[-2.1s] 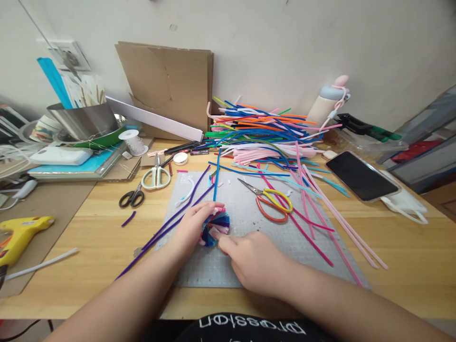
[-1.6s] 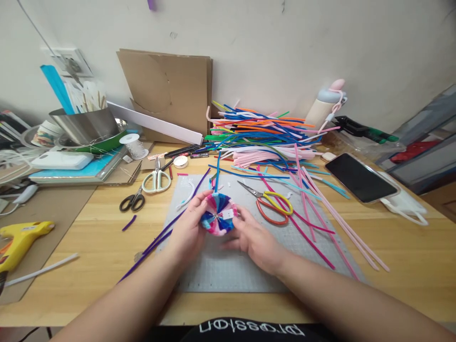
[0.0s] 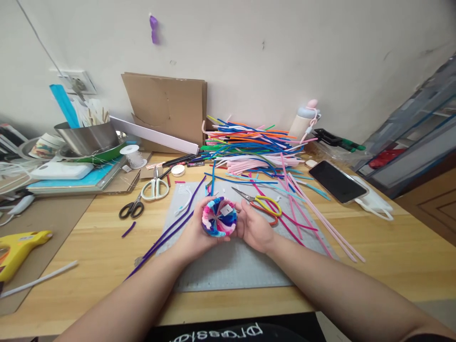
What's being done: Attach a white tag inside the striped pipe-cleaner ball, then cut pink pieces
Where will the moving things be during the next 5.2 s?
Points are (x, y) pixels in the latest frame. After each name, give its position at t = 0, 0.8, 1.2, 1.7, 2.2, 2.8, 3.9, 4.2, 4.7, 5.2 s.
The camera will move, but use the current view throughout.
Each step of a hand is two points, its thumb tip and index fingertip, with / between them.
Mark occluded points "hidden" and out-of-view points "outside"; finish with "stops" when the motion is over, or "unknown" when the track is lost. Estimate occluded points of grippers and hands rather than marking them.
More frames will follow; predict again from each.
striped pipe-cleaner ball: (219, 218) (220, 222) (216, 216) (224, 217) (219, 211) (218, 222) (222, 220) (226, 227) (226, 235) hidden
left hand: (230, 239)/(215, 199) (224, 233)/(226, 208) (223, 231)/(213, 200) (229, 235)/(219, 199) (211, 211)/(208, 206) (208, 215)/(208, 213) (214, 217)/(220, 212) (217, 218)/(220, 212) (206, 214)/(209, 208) (206, 215)/(209, 210)
right hand: (239, 200)/(223, 207) (229, 227)/(225, 230) (247, 195)/(248, 206) (235, 202)/(222, 203) (226, 221)/(227, 194) (228, 213)/(219, 207) (243, 197)/(242, 199) (252, 186)/(250, 202) (216, 251)/(215, 213) (218, 241)/(208, 228)

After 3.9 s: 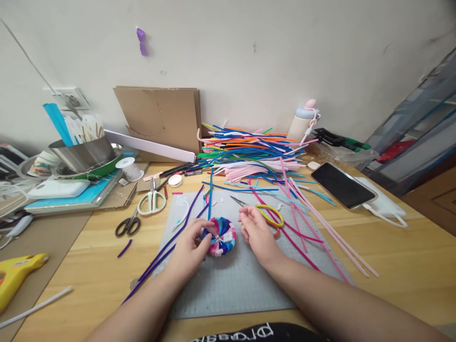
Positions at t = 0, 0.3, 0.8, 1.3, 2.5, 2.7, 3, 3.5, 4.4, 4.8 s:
striped pipe-cleaner ball: (219, 237) (224, 245) (224, 255) hidden (222, 262) (235, 252) (227, 253) (225, 257) (228, 261) (233, 260)
left hand: (211, 236)/(217, 228) (213, 237)/(218, 228) (202, 232)/(206, 224) (203, 233)/(206, 226) (204, 240)/(210, 229) (207, 254)/(215, 225) (232, 275)/(224, 228) (236, 291)/(227, 235) (234, 302)/(227, 230) (245, 295)/(233, 233)
right hand: (240, 213)/(240, 213) (250, 200)/(248, 216) (213, 276)/(211, 231) (215, 264)/(205, 248) (218, 256)/(206, 239) (240, 226)/(233, 213) (244, 215)/(237, 214) (240, 218)/(235, 218) (232, 287)/(228, 228) (233, 288)/(227, 230)

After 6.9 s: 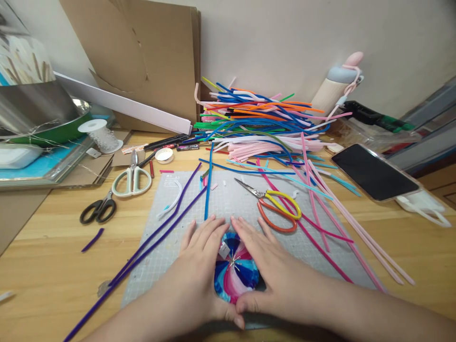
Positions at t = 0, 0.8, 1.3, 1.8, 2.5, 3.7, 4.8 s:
striped pipe-cleaner ball: (237, 269) (235, 268) (230, 254) (232, 253) (233, 251) (259, 261) (259, 261)
bunch of light pink pipe cleaners: (361, 229) (361, 229) (361, 229) (361, 229) hidden (382, 190) (248, 229)
long purple pipe cleaner: (140, 257) (140, 257) (140, 257) (140, 257) (140, 257) (140, 257) (195, 181)
long purple pipe cleaner: (167, 219) (167, 219) (167, 219) (167, 219) (167, 219) (167, 219) (184, 183)
blue pipe cleaner: (209, 181) (209, 181) (209, 181) (209, 181) (209, 181) (209, 181) (207, 165)
left hand: (245, 327)/(232, 227) (243, 326)/(232, 228) (240, 317)/(224, 217) (244, 304)/(230, 219) (240, 287)/(230, 219) (205, 229)/(205, 207) (204, 222)/(213, 203)
right hand: (236, 315)/(231, 224) (238, 311)/(229, 226) (247, 307)/(237, 217) (238, 286)/(231, 220) (318, 197)/(303, 174) (393, 193)/(388, 201) (251, 242)/(238, 236)

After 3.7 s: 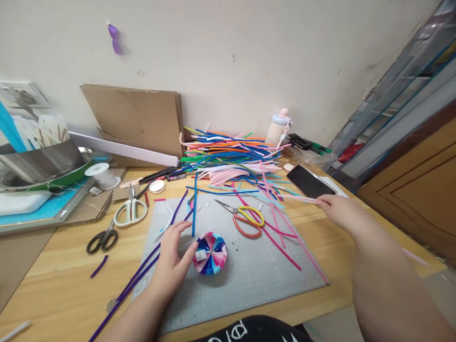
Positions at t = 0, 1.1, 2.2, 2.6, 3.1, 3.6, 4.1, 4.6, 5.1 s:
yellow and orange handled scissors: (242, 217) (242, 217) (241, 217) (248, 214) (259, 210) (264, 214) (263, 226) (280, 201) (267, 216)
bunch of light pink pipe cleaners: (308, 199) (224, 238) (269, 223) (268, 223) (274, 230) (273, 231) (275, 236) (290, 204) (270, 192)
long purple pipe cleaner: (137, 279) (186, 207) (120, 268) stops
long purple pipe cleaner: (162, 237) (176, 209) (131, 242) stops
blue pipe cleaner: (195, 204) (193, 194) (187, 184) (178, 191) stops
long magenta pipe cleaner: (269, 237) (269, 237) (244, 200) (257, 218) (284, 257) (280, 258) (282, 260) (284, 219) (284, 219)
left hand: (194, 241)/(193, 225) (193, 238)/(200, 223) (203, 203)/(205, 195) (213, 193)/(214, 191) (247, 196)/(243, 197) (247, 194)/(245, 194) (242, 195)/(237, 201) (217, 184)/(224, 193) (227, 214)/(229, 214)
right hand: (317, 201)/(316, 206) (227, 248)/(219, 245) (247, 224)/(246, 218) (246, 222)/(246, 222) (254, 215)/(255, 223) (274, 196)/(254, 226) (273, 203)/(258, 244) (268, 202)/(268, 211) (273, 204)/(269, 207)

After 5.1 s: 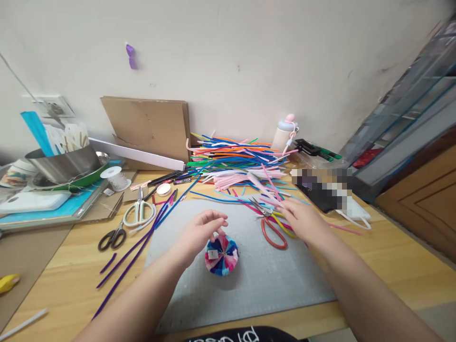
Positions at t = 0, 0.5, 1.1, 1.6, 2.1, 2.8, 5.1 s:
bunch of light pink pipe cleaners: (274, 198) (227, 233) (211, 253) (207, 248) (205, 251) (214, 247) (219, 260)
left hand: (228, 219)/(230, 218) (205, 210)/(211, 218) (181, 223)/(183, 217) (185, 225)/(184, 222) (186, 230)/(186, 226) (195, 236)/(197, 238) (190, 235)/(192, 239)
right hand: (276, 211)/(272, 213) (256, 221)/(258, 232) (269, 172)/(264, 170) (253, 158)/(250, 162) (271, 153)/(279, 165) (241, 255)/(242, 272) unknown

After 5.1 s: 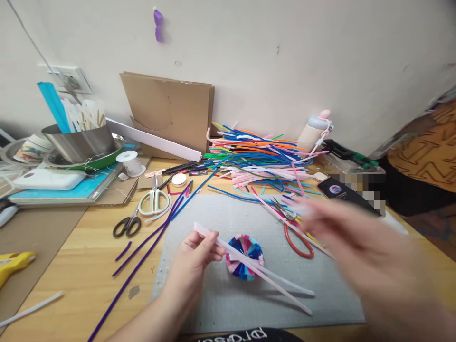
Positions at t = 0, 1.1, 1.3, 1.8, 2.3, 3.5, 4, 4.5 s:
striped pipe-cleaner ball: (244, 257) (244, 257) (244, 257) (244, 257) (244, 257) (244, 257) (235, 247) (236, 256)
bunch of light pink pipe cleaners: (251, 265) (247, 278) (251, 280) (252, 275) (263, 274) (239, 219) stops
left hand: (218, 233)/(218, 237) (225, 242)/(223, 249) (214, 232)/(213, 237) (205, 226)/(206, 220) (222, 238)/(220, 233) (235, 256)/(229, 228) (230, 246)/(227, 235) (233, 246)/(230, 247)

